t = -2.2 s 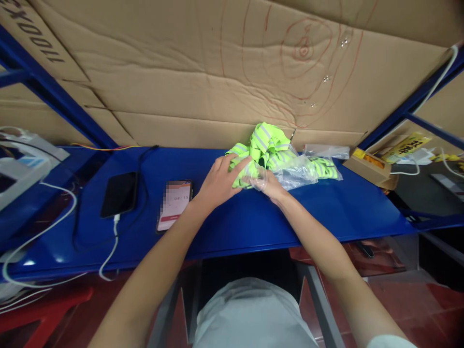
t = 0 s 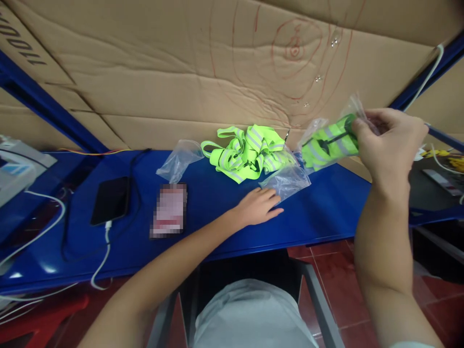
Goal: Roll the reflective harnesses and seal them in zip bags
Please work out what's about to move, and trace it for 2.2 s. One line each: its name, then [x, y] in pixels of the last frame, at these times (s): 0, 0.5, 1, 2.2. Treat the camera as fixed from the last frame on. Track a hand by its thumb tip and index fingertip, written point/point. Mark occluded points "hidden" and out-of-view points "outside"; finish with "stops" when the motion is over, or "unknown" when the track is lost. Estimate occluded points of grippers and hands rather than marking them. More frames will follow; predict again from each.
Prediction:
neon green reflective harness: [330, 144] [249, 174] [247, 190] [247, 204]
clear zip bag: [335, 139] [248, 170] [247, 193] [248, 210]
left hand: [281, 208]/[277, 202] [243, 175]/[241, 186] [257, 222]/[258, 219] [236, 226]/[240, 228]
right hand: [356, 125]/[354, 116] [255, 168]/[249, 159] [259, 219]/[254, 210] [263, 220]/[260, 221]

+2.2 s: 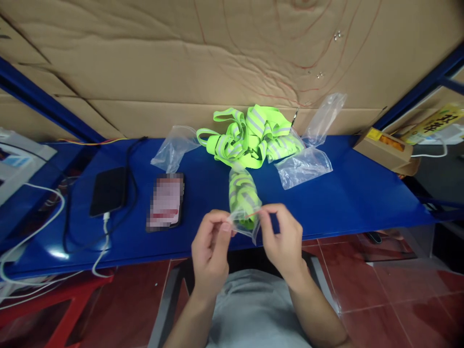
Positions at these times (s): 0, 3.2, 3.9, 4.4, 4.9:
neon green reflective harness: [244, 198] [227, 126] [222, 125] stops
neon green reflective harness: [283, 147] [283, 147] [306, 121] [268, 130] [244, 151]
clear zip bag: [244, 205] [344, 151] [347, 155] stops
clear zip bag: [286, 146] [286, 146] [310, 116] [273, 124] [246, 158]
left hand: [230, 224]/[234, 226] [229, 135]/[207, 103] [268, 190]/[272, 183] [264, 163]/[268, 167] [249, 156]/[248, 162]
right hand: [262, 216]/[259, 217] [361, 146]/[359, 143] [313, 109]/[314, 115] [294, 130]/[289, 135] [248, 161]/[251, 166]

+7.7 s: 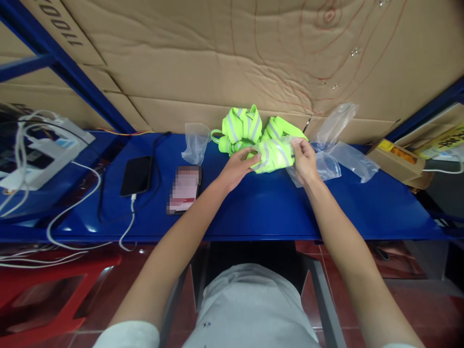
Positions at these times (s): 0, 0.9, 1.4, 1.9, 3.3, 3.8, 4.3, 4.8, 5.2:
neon green reflective harness: [273, 155] [242, 120] [269, 152] [275, 149] stops
clear zip bag: [196, 142] [196, 142] [196, 142] [195, 126] [287, 178] [291, 169] [282, 181] [283, 178] [284, 183]
clear zip bag: [283, 152] [354, 133] [337, 151] stops
clear zip bag: [324, 167] [324, 167] [324, 167] [324, 167] [288, 177] [293, 167] [285, 177] [286, 174] [287, 182]
left hand: [262, 156]/[262, 153] [241, 118]/[229, 122] [264, 145]/[272, 135] [198, 127]/[187, 119] [284, 185]/[290, 179] [281, 172]/[287, 170] unknown
right hand: [292, 140]/[290, 144] [390, 136]/[385, 135] [278, 166]/[276, 150] [298, 173]/[300, 156] [283, 173]/[271, 159] [283, 173]/[279, 171] [281, 174]/[278, 172] [283, 175]/[279, 172] [293, 195]/[279, 184]

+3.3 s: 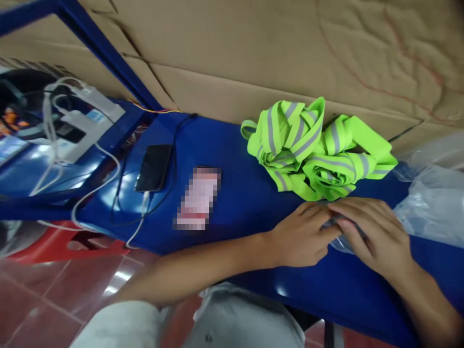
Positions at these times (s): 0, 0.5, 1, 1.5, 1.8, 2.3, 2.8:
clear zip bag: [344, 237] [353, 215] [329, 220] [331, 218] [330, 224] [428, 219] [444, 228]
clear zip bag: [348, 238] [357, 214] [335, 218] [339, 215] [335, 224] [430, 222] [444, 232]
clear zip bag: [434, 155] [434, 155] [434, 155] [434, 155] [434, 155] [434, 155] outside
left hand: [332, 236]/[344, 227] [337, 225]/[350, 223] unknown
right hand: [338, 222]/[328, 204] [333, 209]/[327, 204] [328, 207]/[325, 203] [332, 212]/[327, 205] [341, 253]/[324, 227] [442, 206]/[441, 186] outside

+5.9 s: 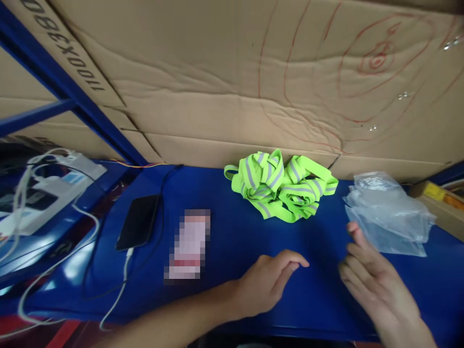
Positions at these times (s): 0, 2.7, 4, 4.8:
neon green reflective harness: [299, 198] [264, 244] [284, 251] [274, 254]
left hand: [295, 267]/[307, 268] [279, 233]/[279, 215] [257, 226]/[264, 211] [270, 234]/[278, 223]

